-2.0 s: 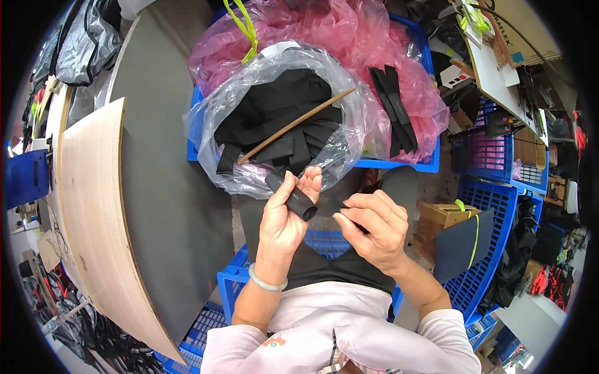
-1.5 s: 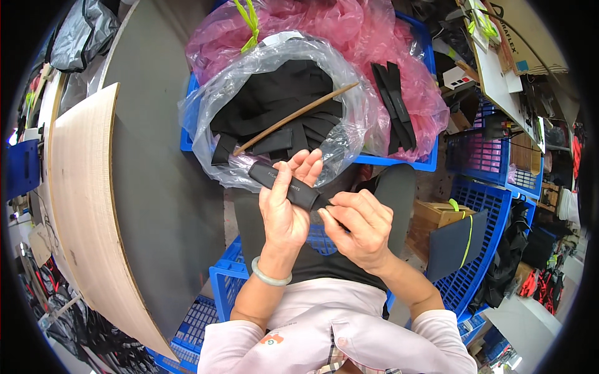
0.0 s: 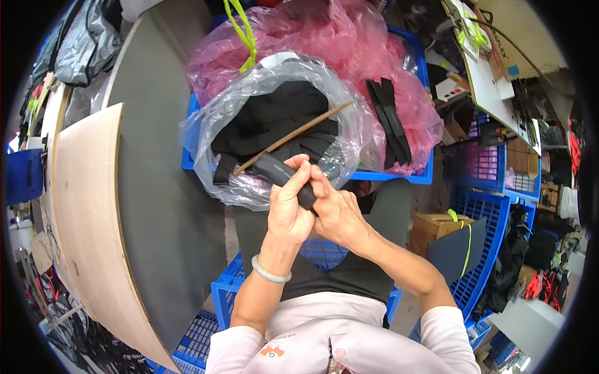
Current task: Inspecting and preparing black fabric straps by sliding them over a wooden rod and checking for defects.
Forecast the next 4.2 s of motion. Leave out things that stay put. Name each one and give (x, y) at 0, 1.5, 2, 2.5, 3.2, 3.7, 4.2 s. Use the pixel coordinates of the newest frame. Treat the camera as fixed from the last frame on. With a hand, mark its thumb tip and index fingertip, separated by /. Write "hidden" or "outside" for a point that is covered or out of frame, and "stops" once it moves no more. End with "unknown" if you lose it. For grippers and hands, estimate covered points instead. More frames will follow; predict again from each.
short black fabric sleeve: (284, 178) (349, 198) (386, 143) (390, 120) stops
long black fabric strap: (305, 197) (350, 191) (385, 134) (390, 117) stops
short black fabric sleeve: (268, 163) (268, 163) (268, 163) (268, 163) (270, 189) (289, 195) (308, 182)
left hand: (303, 165)/(302, 160) (358, 214)/(365, 221) (379, 165)/(380, 164) (228, 176)/(222, 172) (271, 184)/(286, 177) (286, 196)/(295, 186) (307, 192)/(300, 177)
right hand: (312, 215)/(302, 197) (354, 171)/(357, 170) (387, 127)/(388, 123) (354, 124)/(351, 121) (314, 191)/(313, 178) (325, 197)/(318, 183) (318, 188)/(312, 182)

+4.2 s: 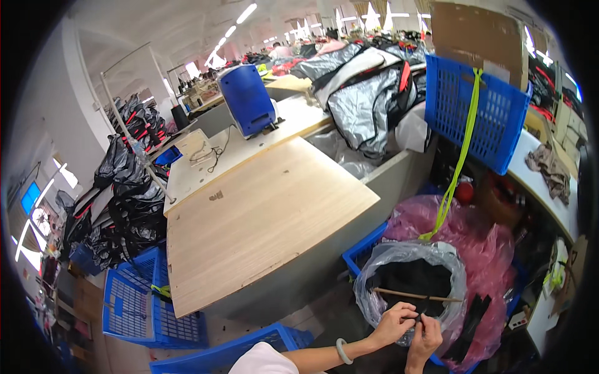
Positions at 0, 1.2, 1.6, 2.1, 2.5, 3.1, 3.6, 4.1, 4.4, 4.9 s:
short black fabric sleeve: (417, 319) (437, 305) (446, 310) (450, 308) (452, 298) (449, 316) (437, 331) (433, 330) (439, 330) (448, 316)
left hand: (415, 322)/(418, 313) (431, 306)/(432, 303) (442, 307)/(444, 310) (450, 315)/(444, 317) (451, 292)/(447, 298) (451, 305)/(444, 311) (435, 332)/(440, 331) (430, 331)/(435, 327) (440, 330)/(445, 326) (443, 319)/(447, 314)
right hand: (423, 323)/(425, 317) (439, 310)/(442, 304) (454, 318)/(462, 312) (453, 320)/(459, 312) (459, 305)/(467, 293) (454, 323)/(461, 301) (440, 343)/(451, 329) (438, 342)/(444, 333) (445, 334)/(449, 331) (436, 327)/(442, 329)

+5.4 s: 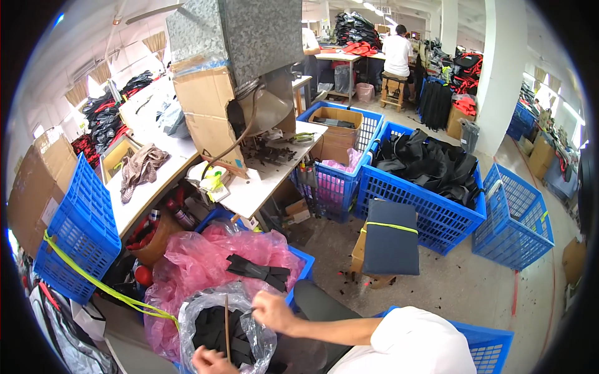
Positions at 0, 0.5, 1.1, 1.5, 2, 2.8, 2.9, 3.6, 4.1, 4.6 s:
short black fabric sleeve: (235, 340) (243, 346) (254, 337) (257, 335) (259, 343) (255, 349) (256, 350) (254, 354) (259, 351) (249, 361)
left hand: (211, 351)/(211, 348) (240, 346)/(240, 345) (252, 345)/(251, 334) (262, 347)/(264, 342) (248, 351)/(247, 345) (234, 346)/(245, 342) (232, 345)/(243, 345) (227, 350)/(246, 358) (238, 338)/(251, 350) (232, 351)/(246, 356)
right hand: (257, 316)/(260, 314) (250, 343)/(255, 338) (265, 326)/(258, 319) (261, 326)/(255, 319) (266, 342)/(258, 340) (264, 355)/(261, 356) (264, 355)/(264, 354) (259, 350)/(261, 351) (280, 352)/(265, 351) (274, 362)/(269, 360)

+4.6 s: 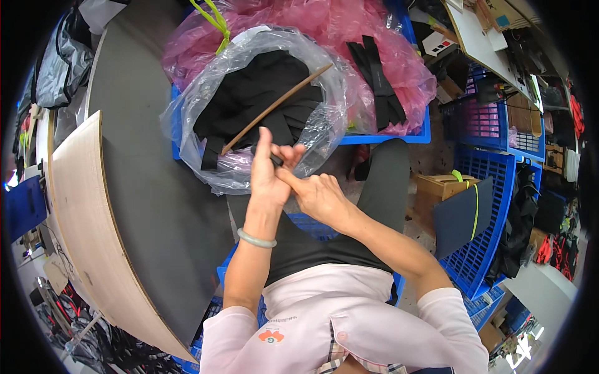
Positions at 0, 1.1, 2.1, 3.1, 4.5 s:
wooden rod: (275, 106) (278, 169) (266, 180) (280, 160) (273, 108)
short black fabric sleeve: (276, 160) (205, 156) (190, 150) (244, 137) (264, 139)
left hand: (273, 130)/(282, 153) (189, 140)/(208, 152) (185, 142)/(222, 152) (241, 131)/(245, 139) (258, 153)/(261, 137)
right hand: (299, 187)/(298, 180) (354, 192)/(342, 171) (328, 222)/(322, 230) (325, 205)/(316, 224) (281, 130)/(287, 135)

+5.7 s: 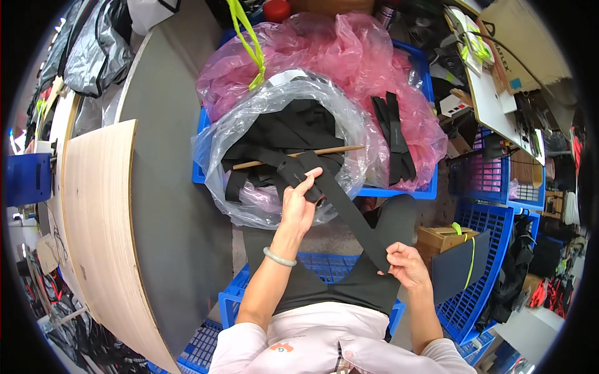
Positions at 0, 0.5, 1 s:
short black fabric sleeve: (298, 180) (291, 179) (279, 172)
long black fabric strap: (344, 208) (327, 185) (326, 181)
left hand: (314, 179)/(321, 172) (309, 176)/(313, 166) (300, 176)/(304, 175)
right hand: (391, 255)/(391, 252) (358, 189)/(362, 176) (323, 166)/(326, 163)

